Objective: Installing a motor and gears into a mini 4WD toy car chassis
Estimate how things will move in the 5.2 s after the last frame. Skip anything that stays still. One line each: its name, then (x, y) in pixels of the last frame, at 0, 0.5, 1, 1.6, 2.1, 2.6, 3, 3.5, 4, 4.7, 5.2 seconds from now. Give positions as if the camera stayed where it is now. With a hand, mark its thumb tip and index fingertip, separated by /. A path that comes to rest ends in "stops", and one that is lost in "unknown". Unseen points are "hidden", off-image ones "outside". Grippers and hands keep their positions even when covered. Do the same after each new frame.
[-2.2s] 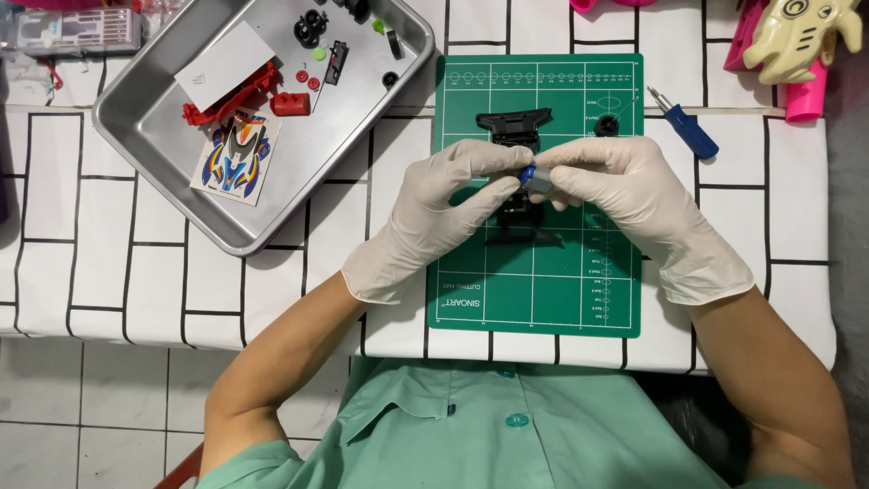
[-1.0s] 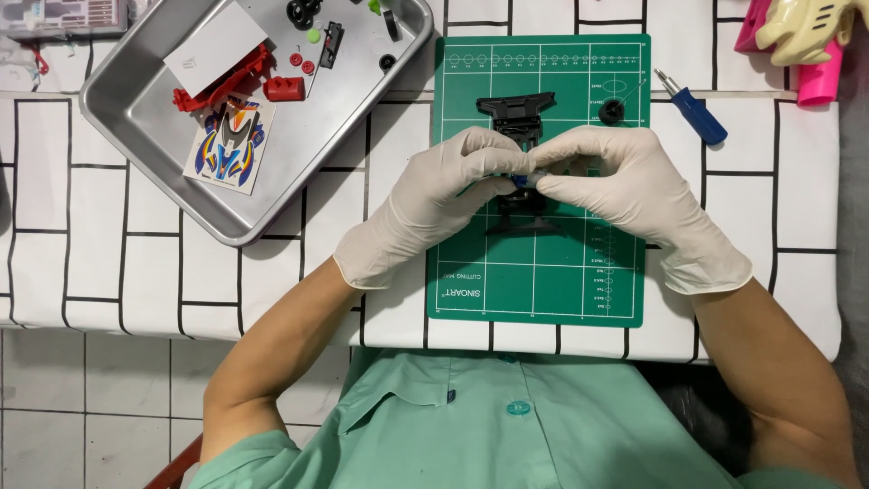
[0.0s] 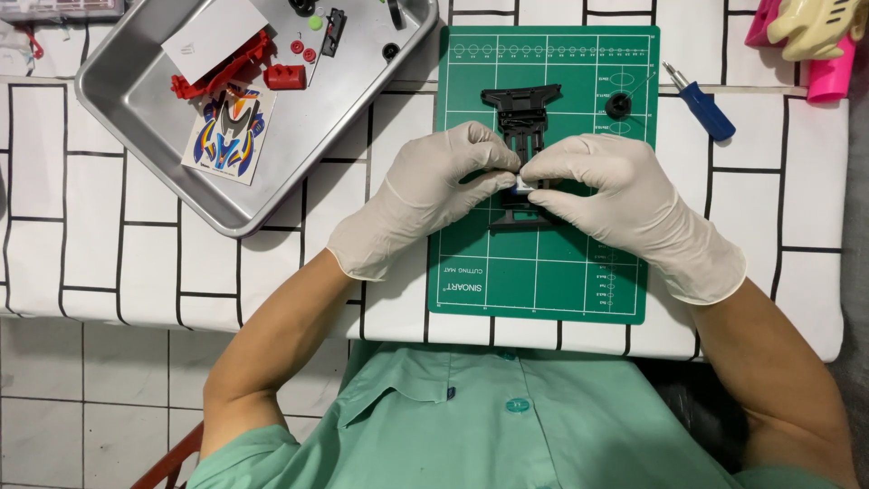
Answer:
small silver motor with blue end cap: (525, 185) (527, 187) (527, 187) (526, 187) (522, 188) (523, 186) (521, 186) (521, 187) (528, 181) (529, 170) (533, 167)
black plastic toy car chassis: (523, 156) (523, 156) (523, 156) (523, 156) (523, 156) (523, 156) (523, 156) (523, 156) (526, 154) (533, 140) (526, 133)
left hand: (513, 177)/(520, 167) (517, 178)/(517, 168) (514, 177)/(514, 168) (512, 178)/(517, 172) (513, 180)/(517, 172) (515, 178)/(518, 163) (514, 178)/(514, 168) (514, 178)/(512, 163) (520, 191)/(499, 98) (523, 168)/(479, 90) (536, 169)/(519, 161)
right hand: (531, 192)/(518, 177) (530, 191)/(518, 179) (530, 190)/(517, 177) (530, 187)/(517, 178) (534, 186)/(524, 186) (528, 182)/(524, 177) (528, 183)/(527, 180) (527, 183)/(528, 179) (539, 186)/(542, 154) (532, 179)/(549, 148) (546, 149)/(555, 127)

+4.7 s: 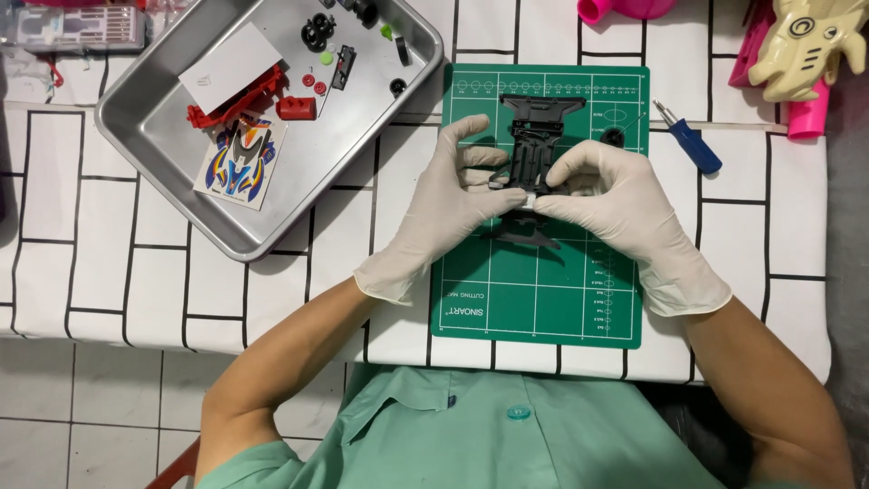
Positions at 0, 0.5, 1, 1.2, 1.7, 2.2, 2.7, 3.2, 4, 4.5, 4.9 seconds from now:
left hand: (524, 197)/(481, 124) (537, 200)/(520, 192) (533, 199)/(515, 193) (535, 197)/(518, 191) (533, 195)/(516, 188) (525, 207)/(509, 199) (526, 199)/(511, 188) (523, 199)/(512, 187) (491, 185)/(492, 165) (481, 183)/(492, 158) (483, 187)/(492, 163)
right hand: (532, 208)/(548, 178) (546, 180)/(553, 159) (522, 206)/(530, 152) (524, 203)/(532, 152) (526, 195)/(537, 143) (517, 206)/(530, 153) (519, 200)/(534, 148) (519, 200)/(531, 148) (552, 190)/(545, 158) stops

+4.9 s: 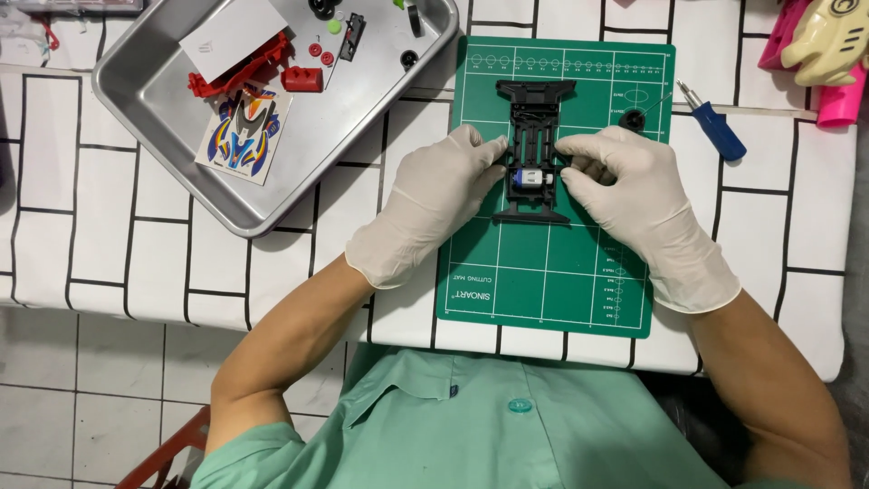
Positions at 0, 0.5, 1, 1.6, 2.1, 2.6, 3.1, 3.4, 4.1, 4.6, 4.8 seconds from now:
left hand: (494, 169)/(505, 144) (388, 39)/(388, 16) (416, 21)/(419, 7) (384, 96)/(386, 93) (433, 29)/(436, 33) (465, 32)/(465, 45) (547, 143)/(565, 75) (542, 157)/(577, 95) (519, 115)/(503, 111) (496, 93)/(507, 80) (507, 104)/(508, 69)
right hand: (572, 172)/(559, 147) (579, 159)/(562, 134) (579, 161)/(565, 135) (580, 161)/(564, 134) (582, 156)/(566, 131) (587, 148)/(573, 127) (566, 163)/(574, 129) (557, 161)/(567, 136) (565, 152)/(568, 119) (557, 108)/(552, 82) (553, 96)/(543, 75)

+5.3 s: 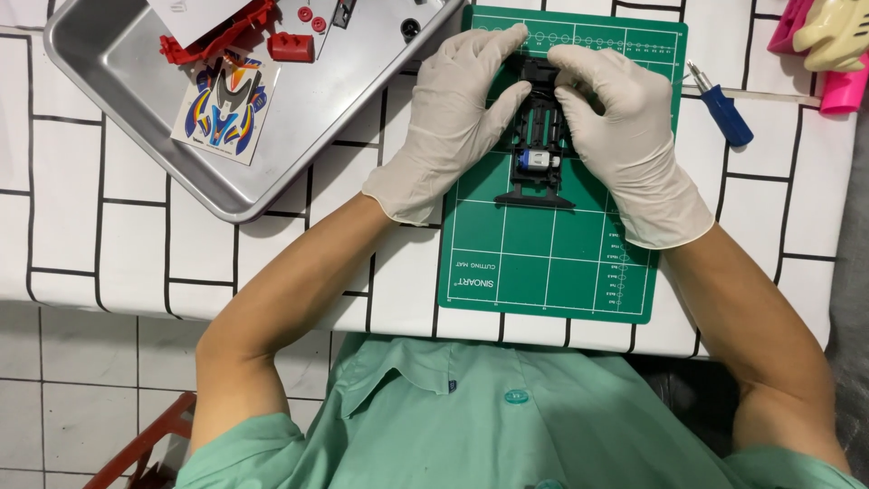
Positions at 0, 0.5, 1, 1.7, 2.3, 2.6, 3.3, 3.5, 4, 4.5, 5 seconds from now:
right hand: (563, 79)/(554, 53) (562, 80)/(552, 53) (552, 81)/(546, 58) (546, 86)/(545, 60) (556, 94)/(553, 59) stops

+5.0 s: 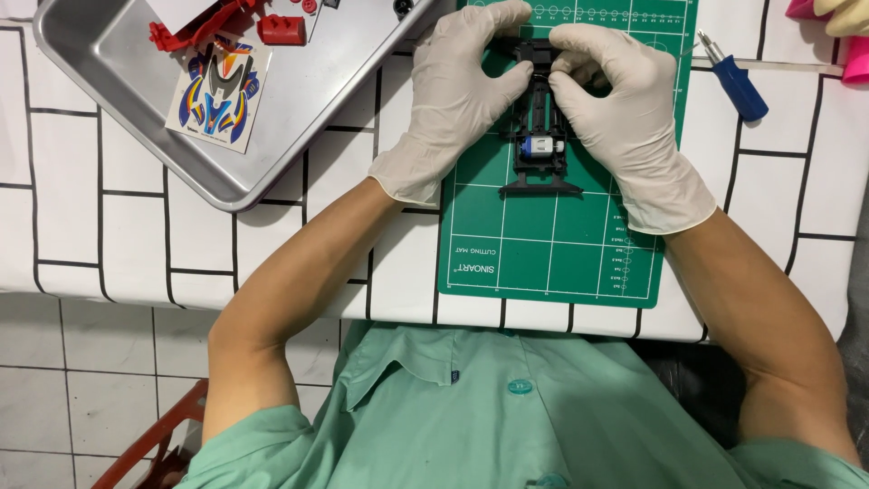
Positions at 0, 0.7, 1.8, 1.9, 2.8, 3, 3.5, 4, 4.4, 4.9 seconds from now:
left hand: (526, 67)/(524, 12) (525, 67)/(525, 12) (507, 46)/outside (507, 41)/outside (499, 54)/outside (500, 53)/(511, 33) (528, 127)/(503, 113) (531, 148)/(525, 128) stops
right hand: (560, 67)/(551, 34) (560, 67)/(551, 34) (575, 70)/(567, 38) (578, 71)/(571, 38) (664, 38)/(640, 21) (626, 51)/(611, 38) (550, 138)/(551, 127) (540, 148)/(537, 126) (541, 148)/(540, 144) (541, 146)/(542, 144)

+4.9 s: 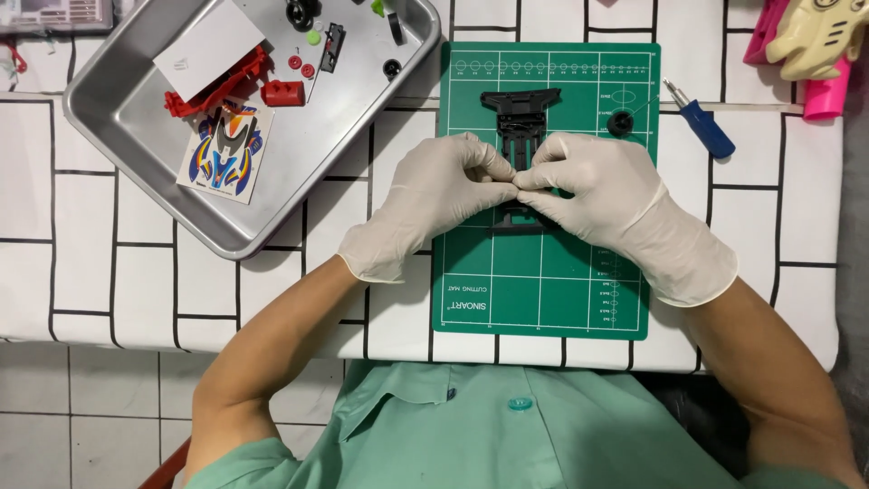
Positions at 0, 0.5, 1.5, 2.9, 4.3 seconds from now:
left hand: (511, 195)/(514, 178) (506, 179)/(500, 168) (491, 167)/(490, 158) (491, 164)/(481, 169) (324, 58)/(335, 48)
right hand: (525, 191)/(526, 189) (534, 178)/(526, 169) (516, 185)/(512, 179) (517, 181)/(519, 179) (538, 156)/(539, 157)

